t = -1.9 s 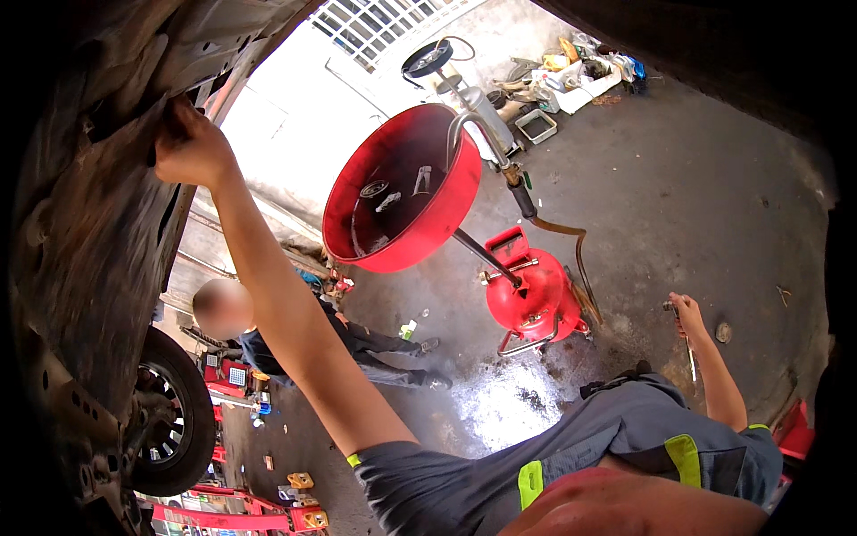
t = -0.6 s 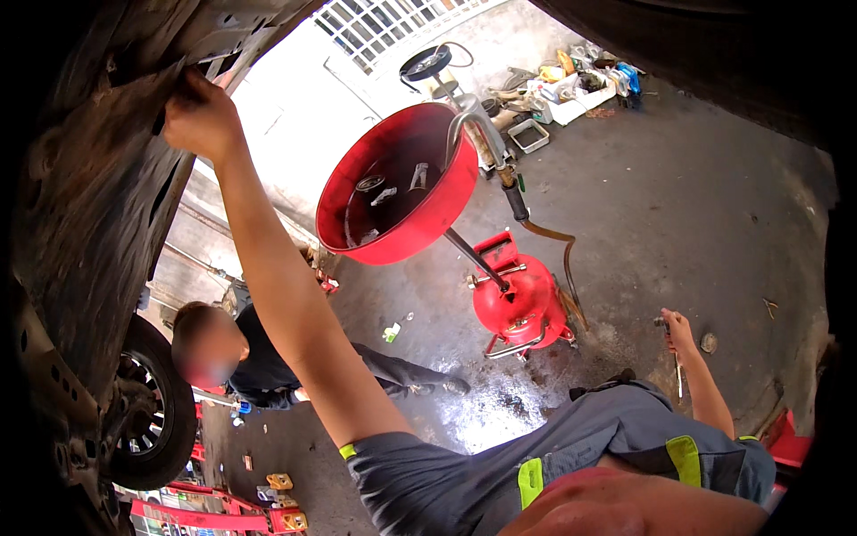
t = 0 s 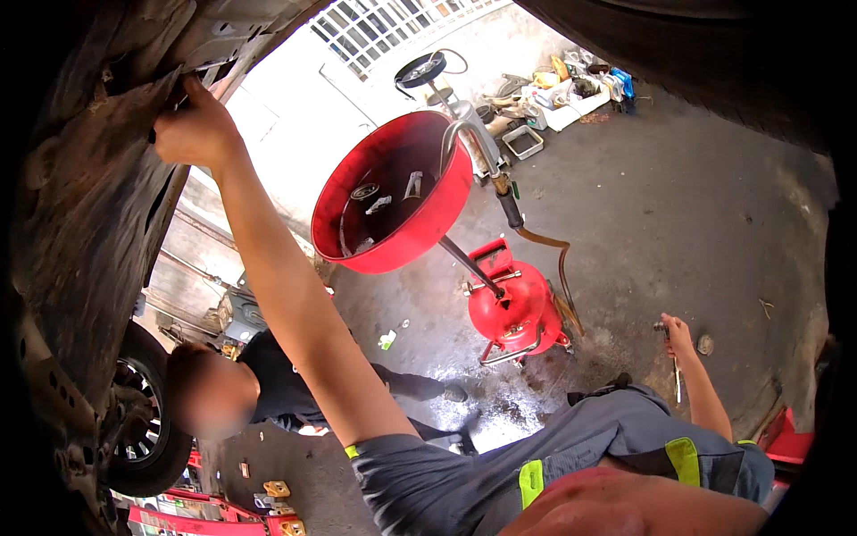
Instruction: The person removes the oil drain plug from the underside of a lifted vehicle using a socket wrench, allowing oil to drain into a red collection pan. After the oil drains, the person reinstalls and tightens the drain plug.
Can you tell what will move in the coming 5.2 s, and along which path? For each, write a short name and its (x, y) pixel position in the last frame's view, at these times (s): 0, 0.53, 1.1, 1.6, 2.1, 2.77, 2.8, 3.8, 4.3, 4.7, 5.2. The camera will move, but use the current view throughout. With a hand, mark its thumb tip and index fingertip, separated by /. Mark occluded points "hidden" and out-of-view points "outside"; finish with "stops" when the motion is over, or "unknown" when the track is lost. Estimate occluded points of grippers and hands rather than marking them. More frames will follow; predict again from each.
silver ratchet socket wrench: (674, 356) (672, 351) (649, 259) (433, 247) (397, 284) (341, 184) (335, 172) (246, 95) (323, 72) (344, 96) (319, 77)
left hand: (188, 79)/(181, 105) (186, 76)/(184, 93) (313, 130)/(295, 121) (421, 227)/(395, 223) (367, 250)/(361, 282) (323, 183)/(308, 180) (311, 168)/(295, 161) (219, 81)/(193, 78) (193, 74)/(170, 80) (188, 70)/(181, 72) (212, 75)/(193, 74)
right hand: (664, 314)/(665, 326) (665, 310)/(666, 322) (632, 220)/(627, 216) (376, 250)/(391, 233) (401, 302)/(425, 302) (349, 197)/(385, 204) (339, 182)/(374, 192) (255, 103)/(271, 120) (332, 90)/(352, 103) (351, 108)/(372, 121) (325, 90)/(345, 102)

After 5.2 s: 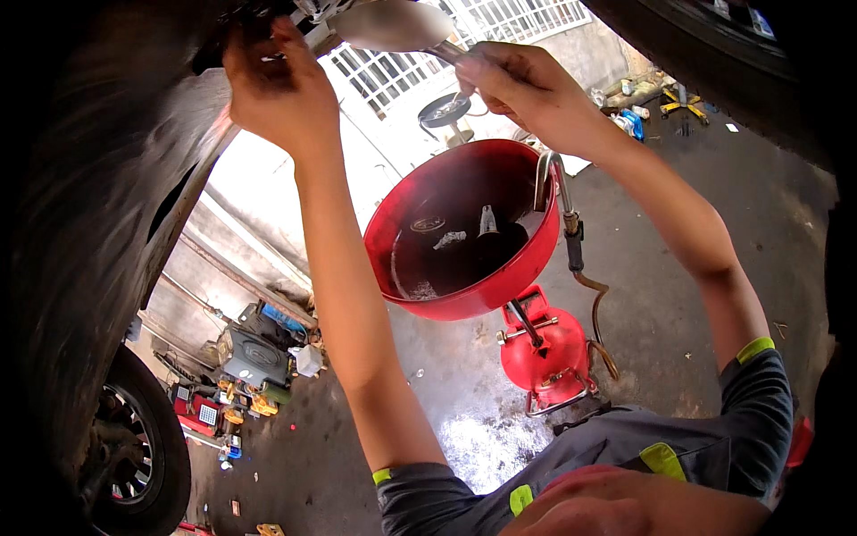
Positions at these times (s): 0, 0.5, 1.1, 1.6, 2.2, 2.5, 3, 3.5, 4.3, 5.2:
silver ratchet socket wrench: (453, 55) (356, 39) (347, 30) (336, 28) (339, 20) (328, 23) (302, 16) (414, 67) (349, 71) (364, 123)
left hand: (296, 22)/(267, 18) (296, 46)/(271, 26) (289, 39)/(254, 14) (281, 28)/(261, 17) (223, 75)/(245, 25) (269, 55)/(242, 30) (253, 61)/(243, 31) (276, 10)/(281, 18) (264, 17)/(266, 32) (254, 20)/(257, 26)
right hand: (465, 70)/(473, 96) (367, 50)/(377, 80) (354, 48)/(343, 32) (340, 57)/(338, 68) (347, 41)/(347, 48) (342, 44)/(347, 55) (316, 31)/(326, 52) outside/(353, 55) (309, 12)/(325, 74) (277, 18)/(290, 81)

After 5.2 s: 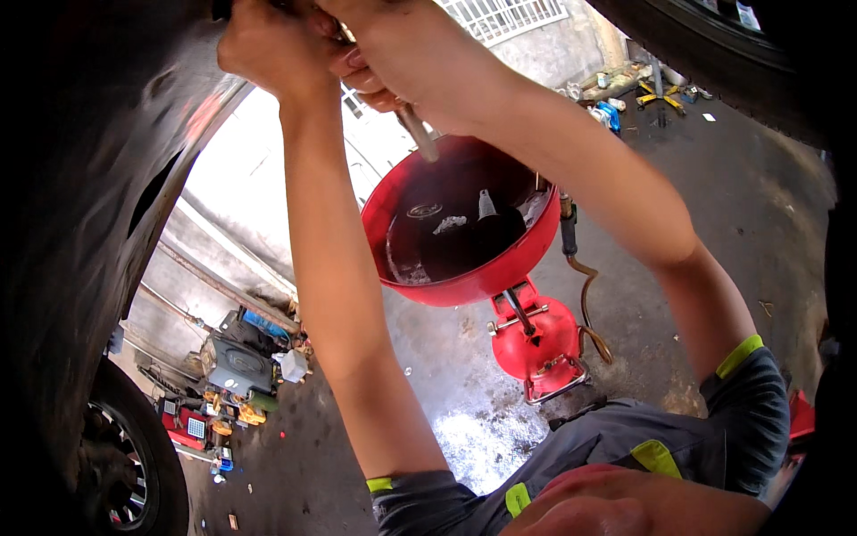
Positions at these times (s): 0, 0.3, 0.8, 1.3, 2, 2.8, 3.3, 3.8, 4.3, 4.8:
silver ratchet socket wrench: (388, 87) (471, 24) (400, 25) outside outside (429, 3) (331, 64) (381, 29) (371, 32) (400, 6)
right hand: outside/(308, 43) outside/(383, 11) (418, 45)/(419, 80) outside/(441, 32) (450, 1)/(438, 27) outside/(442, 16) (337, 83)/(347, 149) (395, 49)/(418, 109) (388, 78)/(382, 85) (427, 32)/(421, 65)

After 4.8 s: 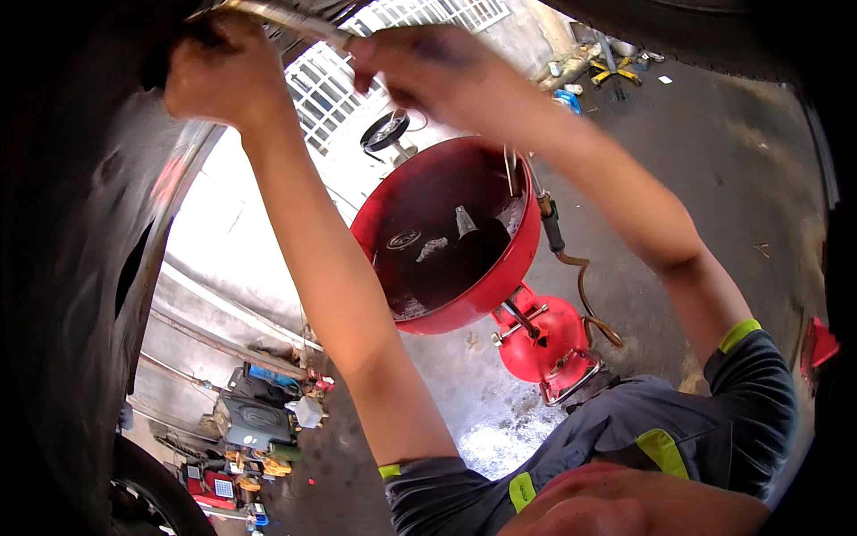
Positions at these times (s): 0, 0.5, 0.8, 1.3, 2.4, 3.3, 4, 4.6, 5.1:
silver ratchet socket wrench: (328, 33) (221, 131) (349, 16) (220, 138) (309, 0) outside (226, 135) outside (316, 39)
left hand: (211, 12)/(205, 34) (203, 16)/(204, 36) (205, 18)/(200, 43) (170, 35)/(181, 65) (202, 18)/(206, 49) (206, 18)/(206, 41) (232, 264)/(198, 258) (462, 489)/(454, 489) (457, 453)/(451, 452)
right hand: (361, 55)/(364, 91) (221, 166)/(244, 229) (378, 20)/(379, 45) (227, 159)/(252, 226) (336, 21)/(325, 40) (299, 25)/(325, 32) (214, 132)/(237, 188) outside (288, 37)/(363, 68)

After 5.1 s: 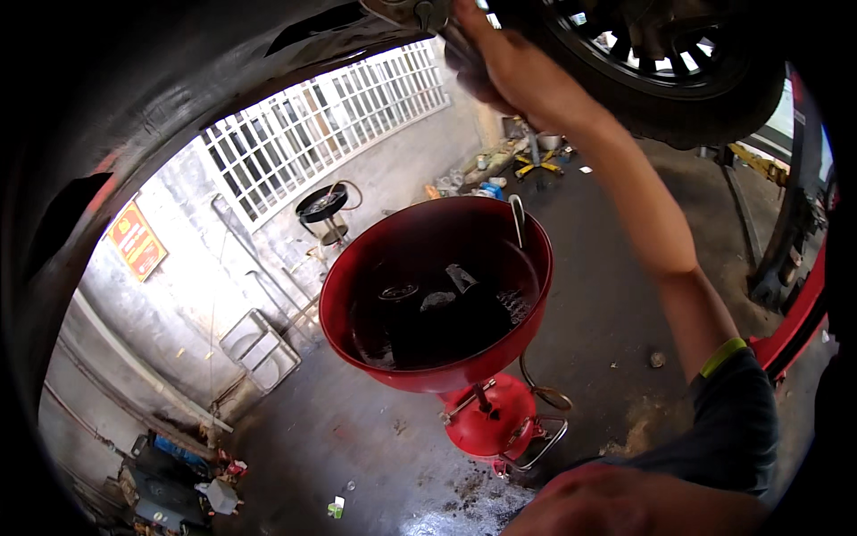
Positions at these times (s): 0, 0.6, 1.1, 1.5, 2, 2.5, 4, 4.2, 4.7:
silver ratchet socket wrench: (453, 33) (539, 90) (522, 53) (486, 1) (497, 35) (539, 39) (480, 35) (525, 23) (543, 34)
left hand: (426, 534)/(418, 534) (322, 485)/(312, 477) (440, 208)/(424, 161) outside outside outside outside outside outside
right hand: (449, 14)/(461, 82) (539, 16)/(533, 81) outside/(531, 38) outside/(486, 38) outside/(487, 15) outside/(515, 16) (489, 14)/(440, 62) (545, 30)/(516, 33) (549, 55)/(527, 63)

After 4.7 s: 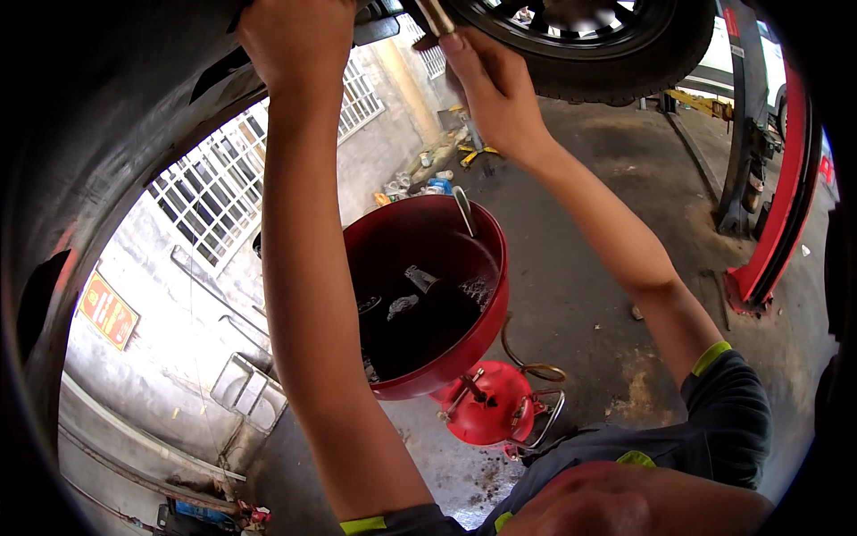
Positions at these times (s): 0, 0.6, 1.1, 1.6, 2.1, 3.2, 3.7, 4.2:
silver ratchet socket wrench: (441, 24) (345, 34) (437, 22) (324, 16) (431, 30) (364, 25) (394, 33) (193, 58)
left hand: outside outside outside outside outside outside outside (251, 10)/(230, 2)
right hand: (450, 44)/(430, 57) (353, 46)/(282, 147) (452, 27)/(438, 45) (306, 55)/(269, 131) (426, 52)/(405, 67) (375, 41)/(342, 89) (394, 56)/(396, 85) (221, 101)/(190, 145)

